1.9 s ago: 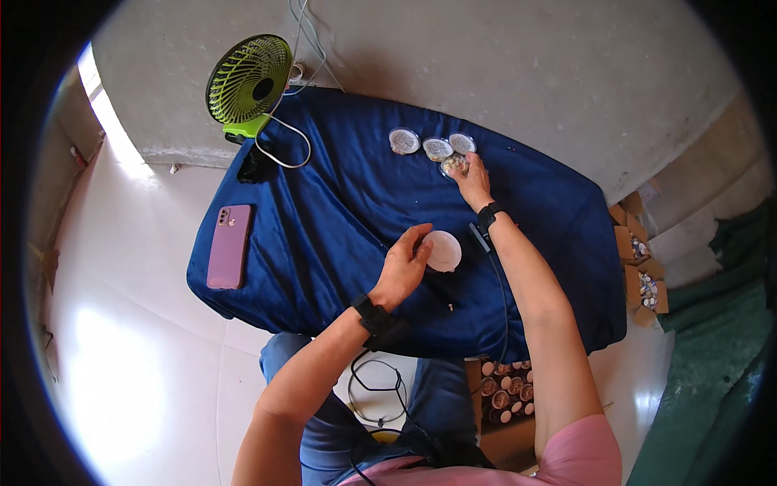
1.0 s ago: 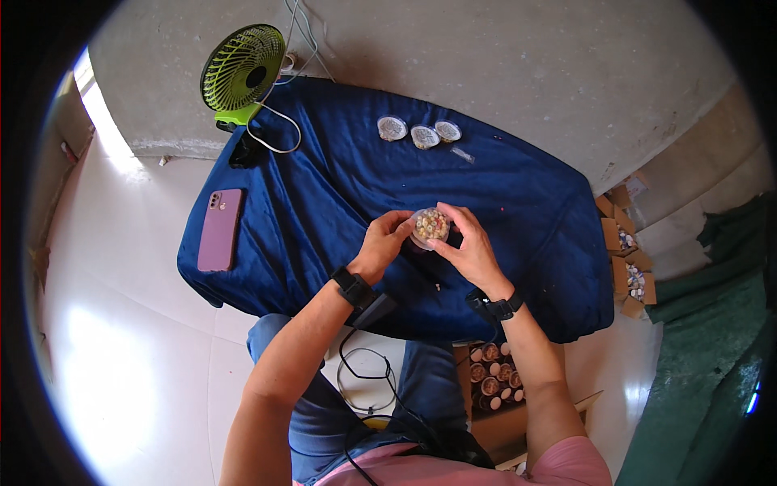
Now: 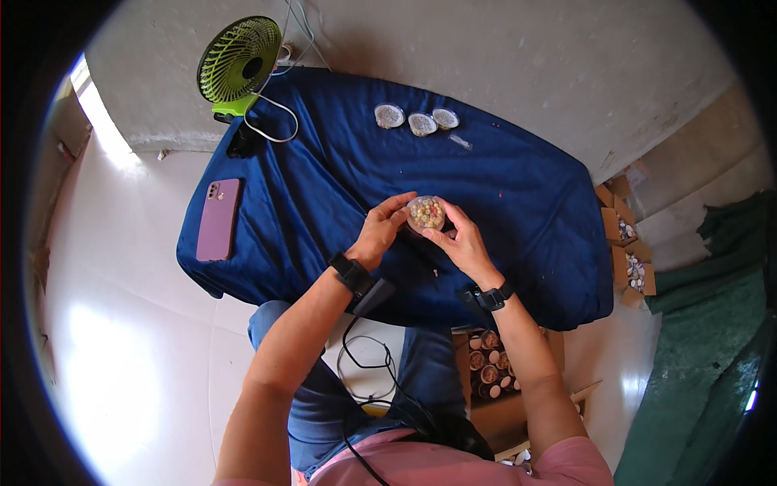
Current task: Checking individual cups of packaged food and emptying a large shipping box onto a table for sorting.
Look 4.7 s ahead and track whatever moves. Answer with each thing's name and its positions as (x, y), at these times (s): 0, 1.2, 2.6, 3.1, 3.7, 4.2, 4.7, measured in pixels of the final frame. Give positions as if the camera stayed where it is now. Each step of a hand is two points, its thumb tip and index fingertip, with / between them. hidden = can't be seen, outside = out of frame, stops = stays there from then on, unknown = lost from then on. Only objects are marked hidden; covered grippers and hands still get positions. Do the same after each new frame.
clear lid filled with cereal: (425, 214) (461, 317) (466, 333) (456, 333) (454, 332) (449, 314) (480, 299)
purple yogurt cup: (422, 225) (458, 323) (462, 339) (453, 339) (451, 338) (445, 324) (468, 322)
left hand: (408, 207)/(416, 196) (463, 279)/(473, 295) (473, 295)/(470, 305) (461, 294)/(458, 306) (459, 294)/(467, 307) (438, 277)/(448, 294) (466, 351)/(462, 291)
right hand: (425, 232)/(436, 198) (493, 292)/(465, 300) (499, 311)/(470, 313) (490, 312)/(462, 314) (483, 310)/(456, 315) (484, 312)/(464, 297) (508, 299)/(474, 289)

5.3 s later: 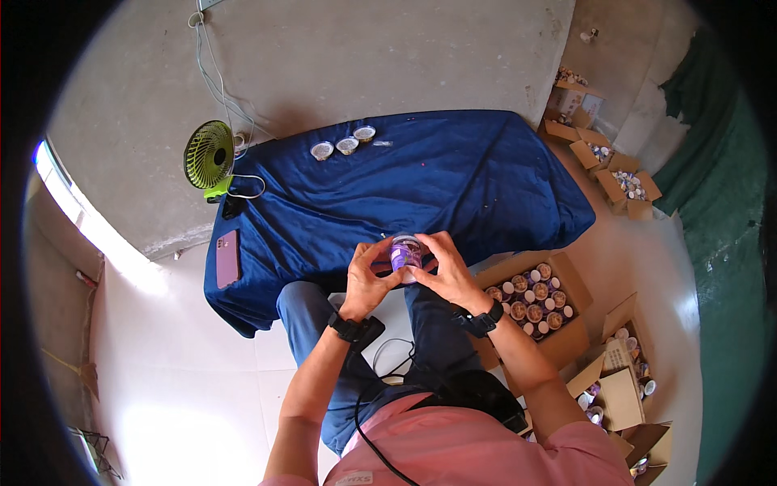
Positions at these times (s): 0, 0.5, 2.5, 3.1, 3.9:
clear lid filled with cereal: (406, 242) (408, 240) (440, 247) (501, 343) hidden
purple yogurt cup: (407, 258) (408, 254) (449, 259) (506, 348) (497, 346)
left hand: (403, 270)/(391, 239) (407, 271)/(394, 237) (437, 279)/(424, 246) (426, 284)/(425, 270) (388, 258)/(389, 251)
right hand: (413, 271)/(417, 234) (417, 267)/(421, 233) (454, 267)/(458, 242) (508, 337)/(510, 341) (494, 337)/(499, 340)

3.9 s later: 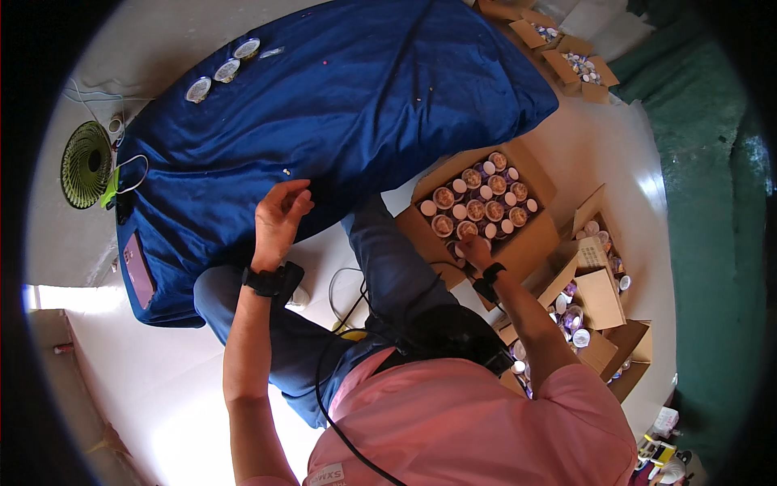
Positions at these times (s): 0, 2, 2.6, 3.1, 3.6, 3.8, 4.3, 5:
large shipping box of loose cups: (554, 332) (554, 332) (554, 332) (554, 332) (554, 332) (554, 332) (554, 332) (538, 328)
left hand: (308, 194)/(306, 184) (304, 184)/(306, 176) (298, 189)/(301, 180) (289, 203)/(291, 195) (284, 205)/(287, 196) (286, 197)/(290, 189) (278, 205)/(282, 197) (280, 203)/(283, 197)
right hand: (457, 243)/(462, 245) (493, 265)/(493, 272) (490, 264)/(490, 270) (484, 267)/(486, 272) (489, 265)/(490, 272) (533, 261)/(535, 261) (535, 287)/(537, 298) (509, 282)/(512, 283)

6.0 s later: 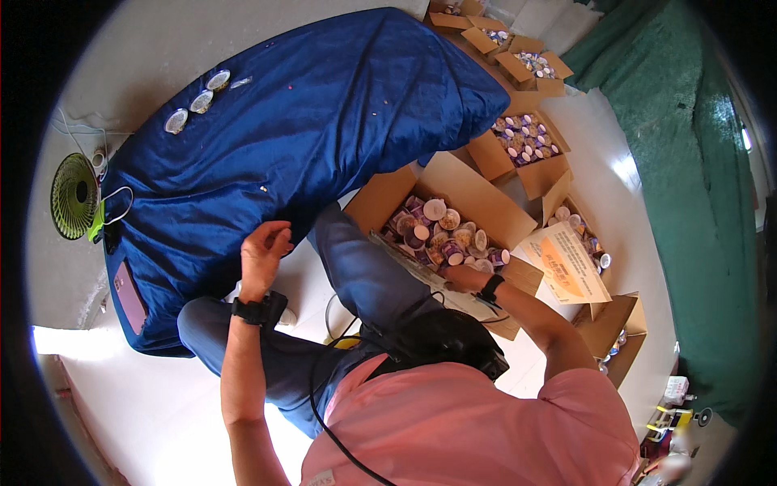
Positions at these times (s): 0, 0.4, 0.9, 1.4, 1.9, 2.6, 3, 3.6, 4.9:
large shipping box of loose cups: (446, 238) (431, 241) (440, 233) (449, 210) (447, 196) (450, 197) (452, 202) (450, 193) (524, 217)
left hand: (288, 232)/(290, 225) (356, 222)/(348, 200) (358, 215)/(346, 201) (369, 236)/(364, 234) (386, 252)/(378, 251) (394, 230)/(392, 229) (389, 252)/(381, 249) (388, 236)/(386, 230) (448, 230)/(443, 233)
right hand: (447, 287)/(439, 276) (482, 280)/(487, 274) (514, 321)/(517, 322) (521, 275)/(521, 275) (520, 236)/(523, 236) (532, 255)/(531, 254) (531, 248)/(530, 246) (523, 243)/(522, 241) (608, 217)/(605, 215)

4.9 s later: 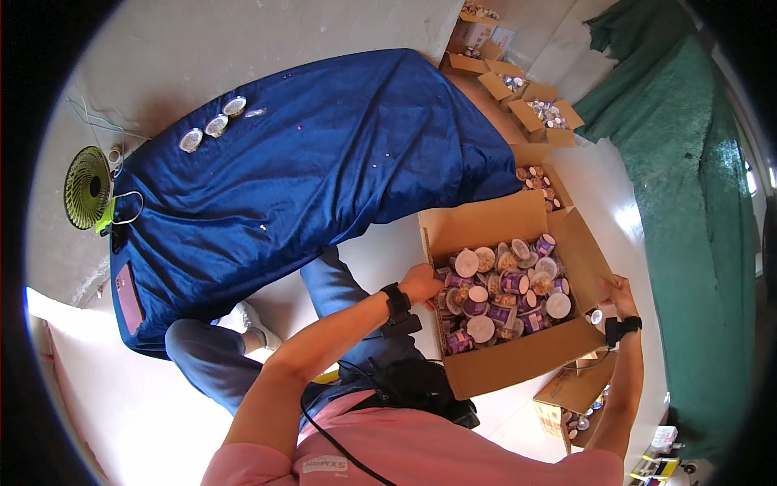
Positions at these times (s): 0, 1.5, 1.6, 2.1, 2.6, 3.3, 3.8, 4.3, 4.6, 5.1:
large shipping box of loose cups: (505, 292) (499, 322) (503, 323) (486, 317) (352, 236) (285, 207) (279, 199) (305, 181) (292, 195) (312, 231)
left hand: (440, 284)/(435, 286) (419, 309)/(410, 309) (421, 302)/(414, 304) (391, 299)/(387, 298) (188, 232)/(205, 235) (141, 194)/(150, 197) (124, 220)/(138, 221) (226, 319)/(202, 259) (245, 304)/(209, 264) (239, 294)/(199, 258)
right hand: (602, 278)/(599, 275) (638, 313)/(638, 300) (635, 316)/(635, 303) (636, 285)/(638, 274) (540, 163)/(534, 152) (480, 132)/(476, 126) (450, 212)/(442, 195) (398, 210)/(396, 196) (410, 206)/(406, 193) (433, 192)/(427, 174)

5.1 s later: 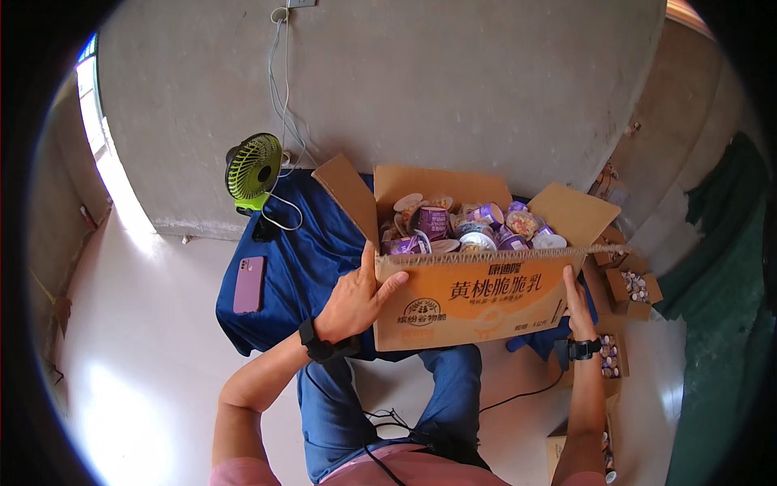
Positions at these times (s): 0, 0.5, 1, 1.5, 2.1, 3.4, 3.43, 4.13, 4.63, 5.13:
large shipping box of loose cups: (476, 270) (474, 264) (477, 254) (479, 248) (484, 254) (473, 264) (476, 266) (485, 272) (477, 262) (469, 245)
blue tablecloth: (322, 265) (322, 265) (322, 265) (322, 265) (322, 265) (322, 265) (322, 265) (425, 329) (420, 333) (420, 333)
left hand: (402, 279)/(368, 243) (410, 254)/(378, 250) (412, 244)/(385, 249) (415, 238)/(394, 252) (407, 229)/(397, 249) (399, 225)/(388, 241) (401, 231)/(388, 242) (426, 279)/(413, 238) (417, 308)/(385, 262) (394, 306)/(387, 286)
right hand: (568, 267)/(558, 268) (568, 249)/(562, 258) (569, 245)/(565, 247) (569, 245)/(564, 252) (576, 255)/(565, 258) (584, 362)/(585, 363) (581, 361)/(581, 364) (601, 369)/(602, 371) (563, 317)/(561, 306) (568, 283)/(539, 280)

